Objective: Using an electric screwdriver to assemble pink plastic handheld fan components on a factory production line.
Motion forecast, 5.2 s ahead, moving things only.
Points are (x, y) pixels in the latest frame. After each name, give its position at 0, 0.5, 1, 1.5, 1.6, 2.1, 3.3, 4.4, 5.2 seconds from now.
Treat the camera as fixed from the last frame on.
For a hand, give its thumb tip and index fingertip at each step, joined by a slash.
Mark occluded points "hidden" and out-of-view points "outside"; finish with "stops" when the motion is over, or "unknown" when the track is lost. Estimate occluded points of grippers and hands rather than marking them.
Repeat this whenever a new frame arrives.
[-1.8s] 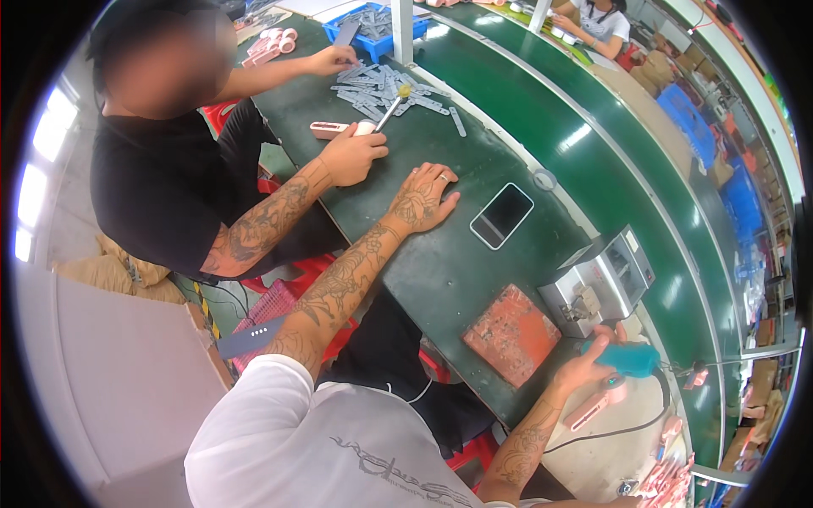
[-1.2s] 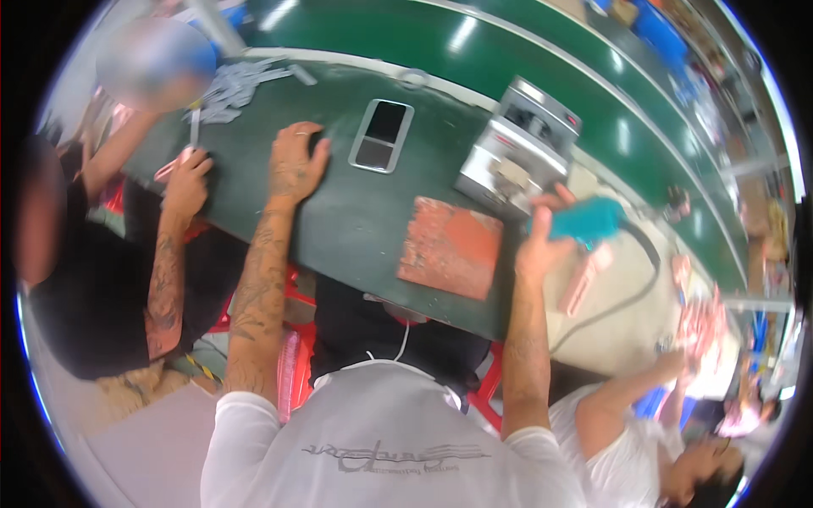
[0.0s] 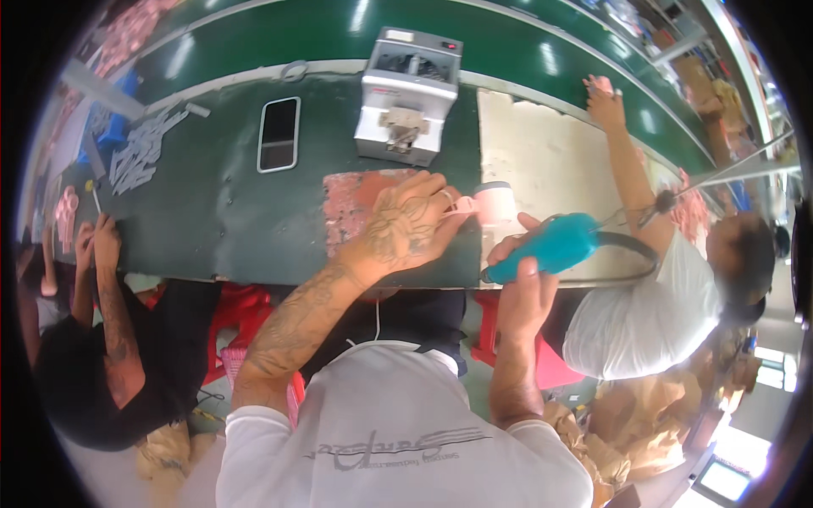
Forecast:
teal electric screwdriver: (546, 248) (454, 82) (447, 94) (459, 120) (458, 124) (455, 114) (478, 149) (582, 208) (498, 123)
pink handheld fan: (470, 204) (403, 201) (400, 194) (403, 194) (402, 194) (404, 193) (408, 196) (364, 214) (155, 194)
left hand: (457, 215)/(451, 199) (405, 215)/(399, 182) (406, 211)/(402, 178) (406, 211)/(395, 183) (406, 211)/(392, 184) (408, 210)/(397, 180) (395, 202)/(404, 178) (348, 223)/(355, 206) (225, 191)/(211, 180)
right hand: (530, 261)/(524, 217) (419, 76)/(414, 77) (412, 91)/(410, 98) (421, 122)/(418, 121) (418, 126)/(418, 129) (416, 114)/(419, 119) (439, 153)/(435, 144) (598, 224)/(555, 158) (457, 120)/(469, 108)

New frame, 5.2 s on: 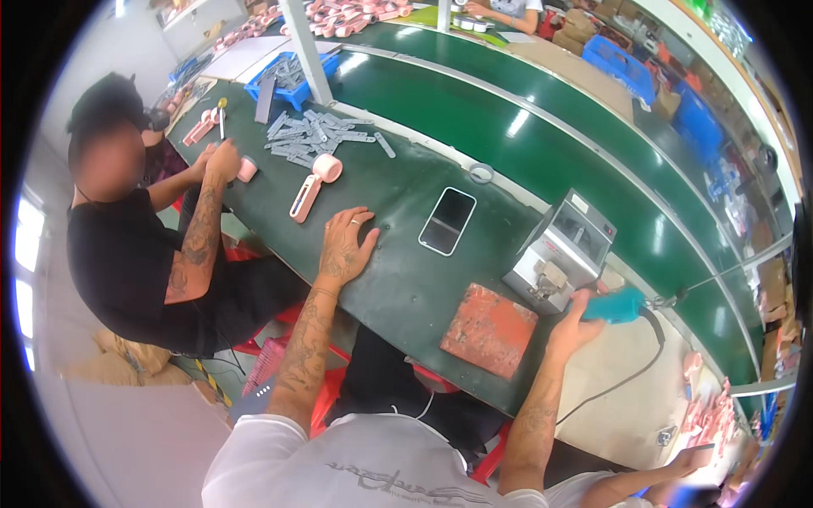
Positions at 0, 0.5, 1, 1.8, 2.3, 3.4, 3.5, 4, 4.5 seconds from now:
teal electric screwdriver: (610, 306) (604, 311) (616, 301) (630, 305) stops
gray light-up bar speaker: (255, 400) (255, 400) (255, 400) (255, 400) (255, 400) (255, 400) (255, 400) (276, 388) (271, 382)
left hand: (375, 233)/(369, 216) (375, 233)/(370, 218) (372, 226)/(367, 214) (375, 302)/(370, 280) (375, 303)/(371, 281) (372, 305)/(369, 280) (372, 306)/(367, 282) (294, 399)/(282, 374) (284, 380)/(276, 360)
right hand: (584, 291)/(595, 284) (579, 297)/(582, 291) (589, 288)/(596, 281) (606, 286)/(609, 281) (603, 285)/(606, 279) (603, 287)/(609, 281) stops

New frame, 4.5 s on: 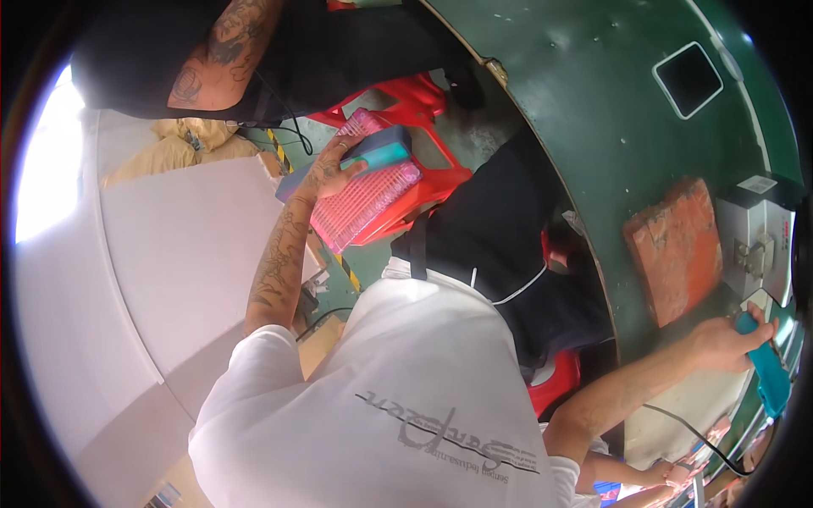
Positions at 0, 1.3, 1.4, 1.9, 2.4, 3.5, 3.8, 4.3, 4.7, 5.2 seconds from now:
teal electric screwdriver: (765, 364) (765, 364) (764, 360) (767, 360) (765, 359) (763, 366) (763, 377) (741, 381) (656, 473) (685, 426)
pink handheld fan: hidden hidden hidden hidden (698, 388) (698, 388) (698, 388) (698, 388) (713, 368) (705, 354)
gray light-up bar speaker: (344, 164) (341, 162) (339, 162) (336, 166) (342, 172) (348, 170) (353, 165) (381, 168) stops
left hand: (364, 164)/(361, 137) (348, 173)/(340, 142) (350, 173)/(341, 142) (355, 173)/(344, 142) (360, 182)/(347, 158) (373, 174)/(359, 134) (384, 159)/(372, 123) (670, 263)/(699, 259) (683, 399)/(694, 383) (684, 346)/(706, 364)
right hand: (768, 326)/(771, 320) (770, 322)/(773, 316) (770, 323)/(773, 317) (773, 324)/(775, 316) (773, 325)/(774, 314) (769, 325)/(772, 321) (769, 346)/(774, 332) (743, 362)/(754, 352) (665, 459)/(677, 440) (683, 415)/(700, 396)

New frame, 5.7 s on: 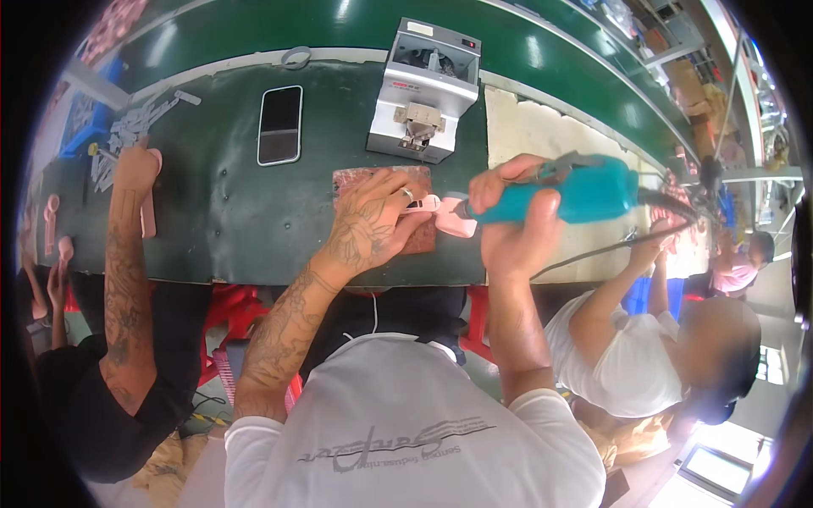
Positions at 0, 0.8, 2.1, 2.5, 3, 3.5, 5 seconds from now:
teal electric screwdriver: (565, 194) (472, 90) (507, 115) (482, 89) (514, 152) (540, 150) (561, 172)
pink handheld fan: (436, 210) (426, 190) (430, 191) (428, 191) (431, 192) (448, 191) (162, 192)
left hand: (425, 216)/(422, 194) (427, 206)/(421, 175) (424, 206)/(418, 178) (418, 201)/(420, 178) (413, 200)/(419, 176) (439, 192)/(427, 183) (242, 175)/(218, 166)
right hand: (550, 199)/(504, 162) (436, 84)/(431, 92) (464, 99)/(454, 108) (435, 80)/(434, 86) (472, 146)/(460, 140) (510, 137)/(491, 147) (562, 150)/(539, 145)

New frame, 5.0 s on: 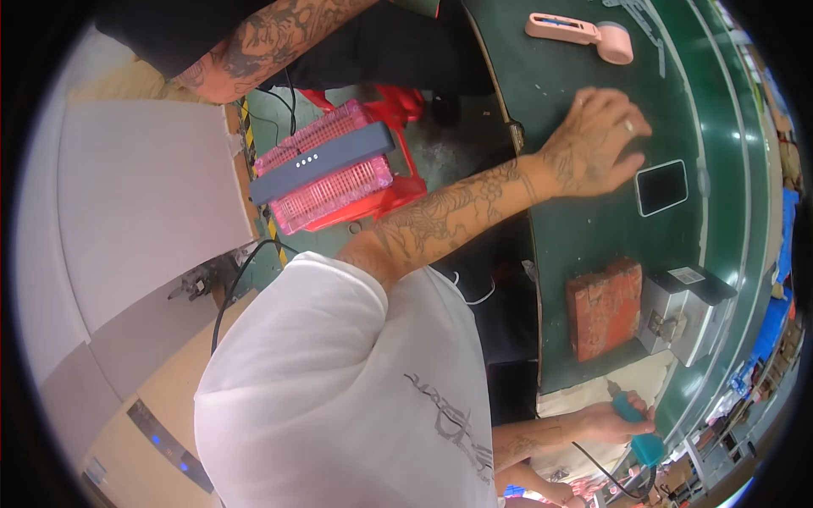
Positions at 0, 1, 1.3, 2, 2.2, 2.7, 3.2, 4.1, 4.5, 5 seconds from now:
teal electric screwdriver: (638, 429) (659, 407) (659, 405) (659, 403) (659, 403) (658, 404) (658, 402) (644, 399) (639, 391) (642, 391)
gray light-up bar speaker: (320, 163) (320, 163) (320, 163) (320, 163) (320, 163) (320, 163) (321, 163) (313, 149) (319, 143) (319, 147)
left hand: (634, 163)/(643, 135) (621, 168)/(612, 159) (622, 170)/(612, 161) (621, 170)/(611, 160) (621, 170)/(612, 159) (622, 171)/(616, 165) (367, 111)/(359, 112) (356, 101)/(339, 106) stops
right hand: (654, 427)/(652, 407) (667, 385)/(663, 377) (670, 379)/(671, 375) (667, 374)/(671, 371) (667, 372)/(673, 370) (667, 373)/(671, 374) (662, 368)/(659, 359) (653, 368)/(656, 364) (645, 354)/(657, 361) (650, 359)/(656, 359)

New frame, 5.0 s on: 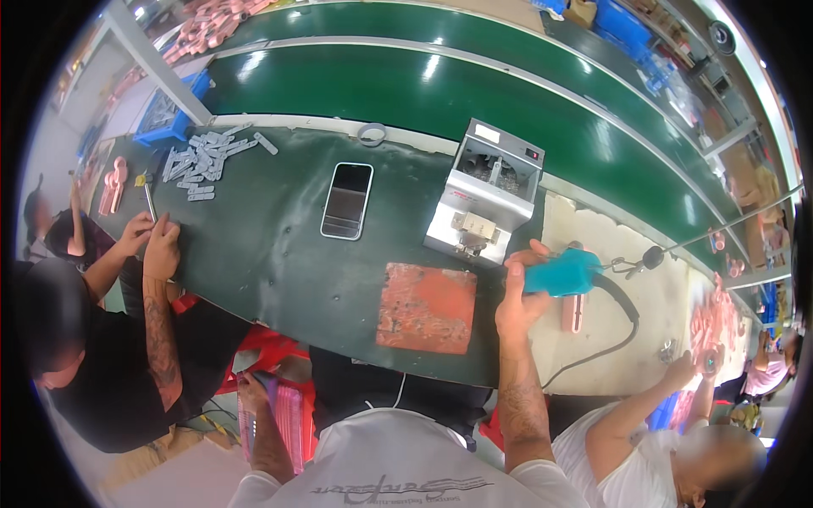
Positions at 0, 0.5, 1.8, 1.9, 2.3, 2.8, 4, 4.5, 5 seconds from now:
teal electric screwdriver: (556, 274) (557, 275) (597, 265) (593, 245) (578, 249) (584, 276) (587, 378) (556, 349) (556, 311)
pink handheld fan: (573, 309) (573, 309) (573, 309) (573, 309) (573, 309) hidden (574, 272) (488, 323) (464, 319)
left hand: (244, 369)/(245, 378) (243, 369)/(244, 378) (260, 368)/(256, 366) (252, 360)/(254, 367) (253, 367)/(261, 376) (247, 364)/(250, 368) (571, 314)/(573, 294) (462, 324)/(482, 302) (462, 320)/(463, 301)
right hand: (513, 261)/(531, 243) (514, 262)/(531, 243) (556, 259)/(565, 249) (568, 248)/(566, 247) (554, 240)/(559, 223) (562, 270)/(578, 242) (561, 370)/(567, 348) (529, 354)/(529, 322) (521, 319)/(509, 268)

